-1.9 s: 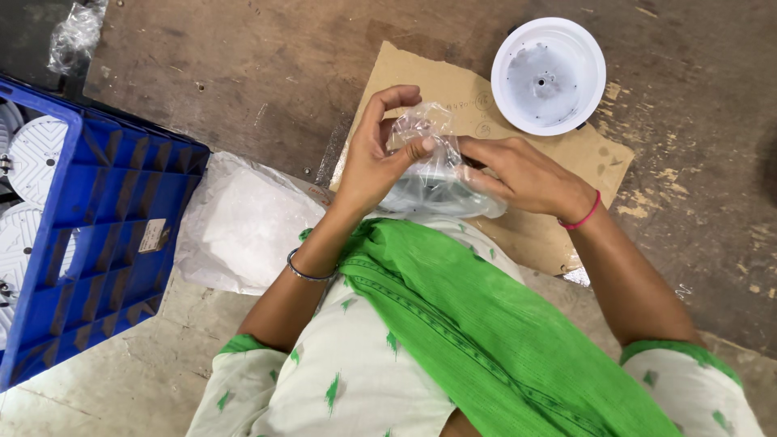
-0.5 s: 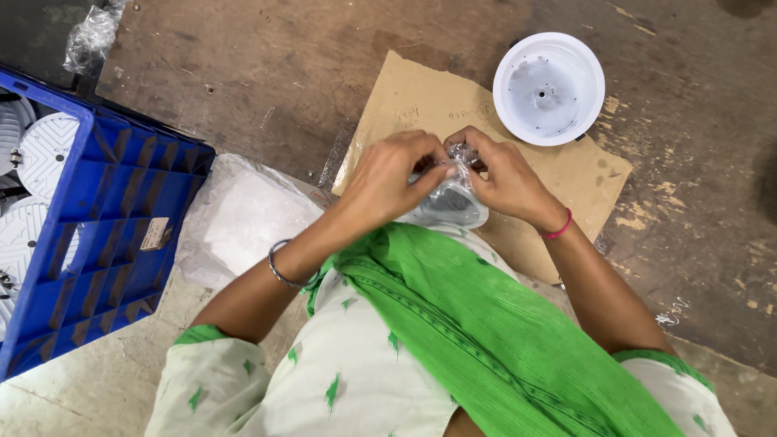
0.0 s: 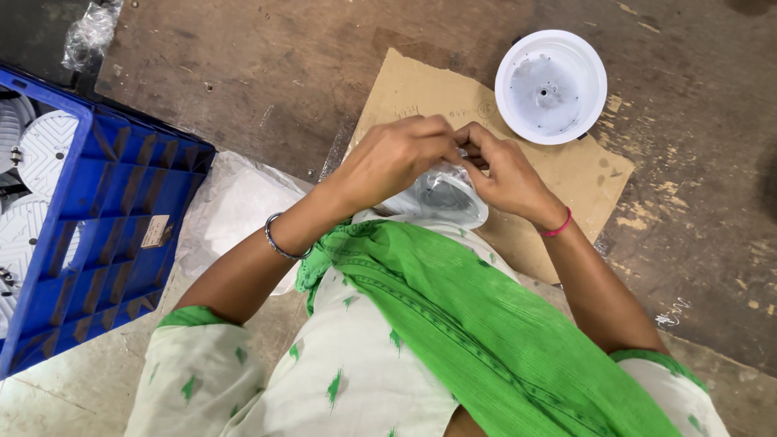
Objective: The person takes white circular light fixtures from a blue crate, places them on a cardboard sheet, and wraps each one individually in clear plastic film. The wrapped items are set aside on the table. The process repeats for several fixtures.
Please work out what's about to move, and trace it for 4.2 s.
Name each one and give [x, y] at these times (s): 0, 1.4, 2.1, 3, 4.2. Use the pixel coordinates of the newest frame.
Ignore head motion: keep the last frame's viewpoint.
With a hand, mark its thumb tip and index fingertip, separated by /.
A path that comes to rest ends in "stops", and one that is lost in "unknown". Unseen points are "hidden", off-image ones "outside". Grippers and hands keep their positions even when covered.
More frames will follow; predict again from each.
white round light fixture in clear plastic: [439, 197] [429, 181] [342, 71] [172, 13] hidden
left hand: [441, 160]/[453, 154] [439, 140]/[442, 137] [339, 83]/[339, 63] [247, 62]/[210, 9] [301, 204]/[290, 208]
right hand: [462, 163]/[453, 146] [454, 160]/[449, 128] [401, 169]/[377, 149] [551, 133]/[551, 121] [410, 210]/[406, 196]

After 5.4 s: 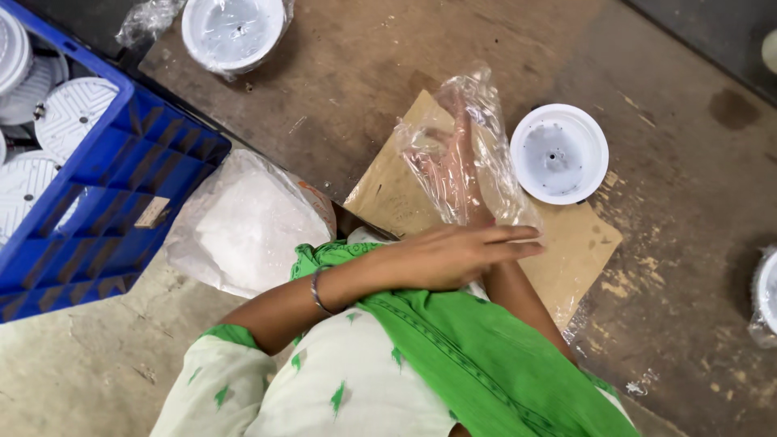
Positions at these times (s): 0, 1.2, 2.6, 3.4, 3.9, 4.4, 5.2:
white round light fixture: [559, 154] [559, 154] [554, 153] [479, 211] [470, 211] [463, 220] [470, 191]
clear plastic bag: [467, 152] [412, 139] [405, 134] [450, 158] [439, 169] [440, 179] [434, 144]
left hand: [479, 265]/[533, 244] [408, 129]/[400, 89] [450, 193]/[467, 141] [476, 168]/[488, 152] [476, 185]/[489, 173] [471, 204]/[485, 193] [405, 166]/[407, 144]
right hand: [419, 159]/[455, 99] [428, 209]/[455, 150] [548, 200]/[545, 181] [523, 229]/[518, 227] [519, 227]/[507, 215] [502, 236]/[508, 186] [512, 222]/[528, 173]

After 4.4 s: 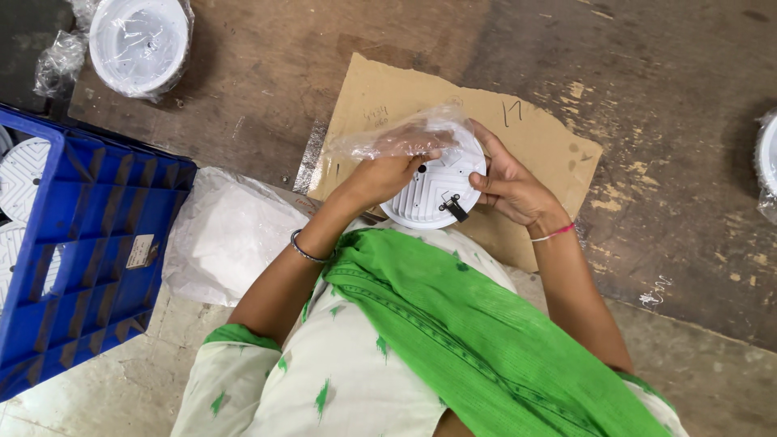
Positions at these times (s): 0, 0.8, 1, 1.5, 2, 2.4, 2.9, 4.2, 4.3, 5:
white round light fixture: [431, 172] [431, 141] [427, 135] [415, 123] [417, 127] [406, 120] [399, 114] [411, 182] [409, 182] [412, 189]
clear plastic bag: [395, 137] [378, 103] [371, 105] [343, 91] [346, 87] [378, 101] [409, 119] [417, 130] [412, 131] [404, 146]
left hand: [432, 154]/[444, 138] [357, 134]/[350, 111] [366, 150]/[359, 133] [394, 162]/[395, 121] [452, 94]/[457, 82] [484, 134]/[489, 120] [417, 180]/[411, 100] [366, 102]/[378, 104] [360, 98]/[378, 103] [369, 103]/[391, 107]
right hand: [470, 177]/[468, 125] [475, 160]/[484, 105] [470, 153]/[480, 105] [449, 144]/[452, 124] [452, 147]/[459, 132] [463, 130]/[449, 127] [445, 127]/[454, 115] [450, 143]/[432, 131] [445, 143]/[428, 133] [437, 162]/[421, 135]

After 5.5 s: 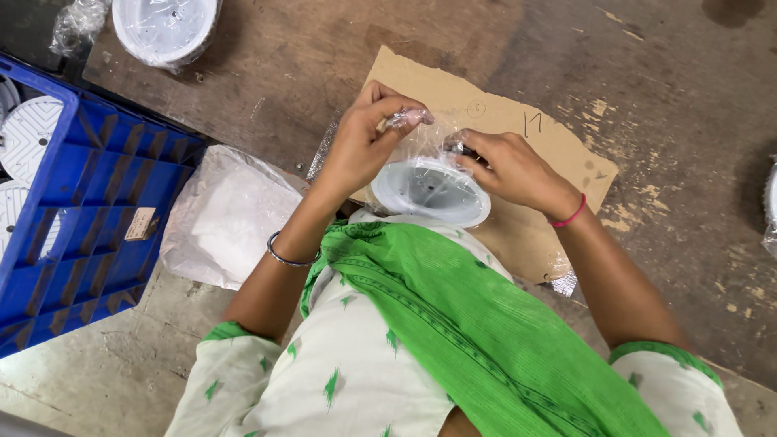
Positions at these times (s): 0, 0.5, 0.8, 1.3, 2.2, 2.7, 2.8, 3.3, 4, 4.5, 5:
white round light fixture: [431, 193] [447, 201] [444, 199] [445, 199] [445, 190] [441, 168] [454, 135] [200, 37] [181, 6] outside outside
clear plastic bag: [427, 148] [458, 170] [453, 172] [454, 178] [448, 174] [441, 154] [452, 122] [204, 37] [187, 6] outside outside
left hand: [417, 121]/[424, 111] [451, 176]/[461, 155] [453, 163]/[459, 143] [448, 178]/[458, 162] [447, 168]/[443, 146] [423, 123]/[407, 103] [392, 110]/[379, 98] [177, 63]/[157, 52] [186, 15]/[108, 15] [239, 31]/outside [235, 31]/outside
right hand: [456, 162]/[457, 146] [468, 161]/[461, 147] [464, 161]/[460, 146] [464, 160]/[460, 149] [467, 158]/[461, 149] [473, 137]/[473, 116] [487, 116]/[486, 95] [357, 162]/[336, 140] [376, 162]/[369, 154] [367, 134]/[361, 129] outside

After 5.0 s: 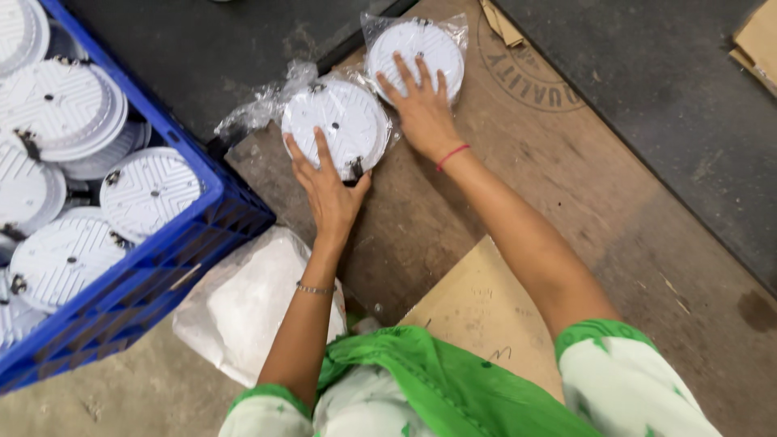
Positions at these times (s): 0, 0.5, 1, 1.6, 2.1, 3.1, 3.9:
white round light fixture: [335, 126] [369, 73] [394, 30] [390, 34] [390, 34] [390, 34] hidden
clear plastic bag: [338, 123] [369, 69] [391, 25] [388, 27] [388, 27] [388, 27] hidden
white round light fixture in clear plastic: [415, 63] [475, 29] [483, 17] [481, 24] [481, 24] [481, 24] hidden
white round light fixture: [57, 107] [57, 107] [57, 107] [57, 107] [57, 107] [108, 140] [423, 265]
left hand: [369, 176]/[315, 127] [395, 125]/[350, 69] [418, 81]/[377, 22] [288, 124]/[231, 92] [128, 174]/[97, 182] [118, 157]/[21, 146] [420, 248]/[394, 226]
right hand: [408, 111]/[382, 74] [456, 64]/[438, 30] [459, 69]/[452, 16] [508, 251]/[508, 228] [500, 282]/[506, 268] [498, 283]/[504, 270] [457, 288]/[470, 262]

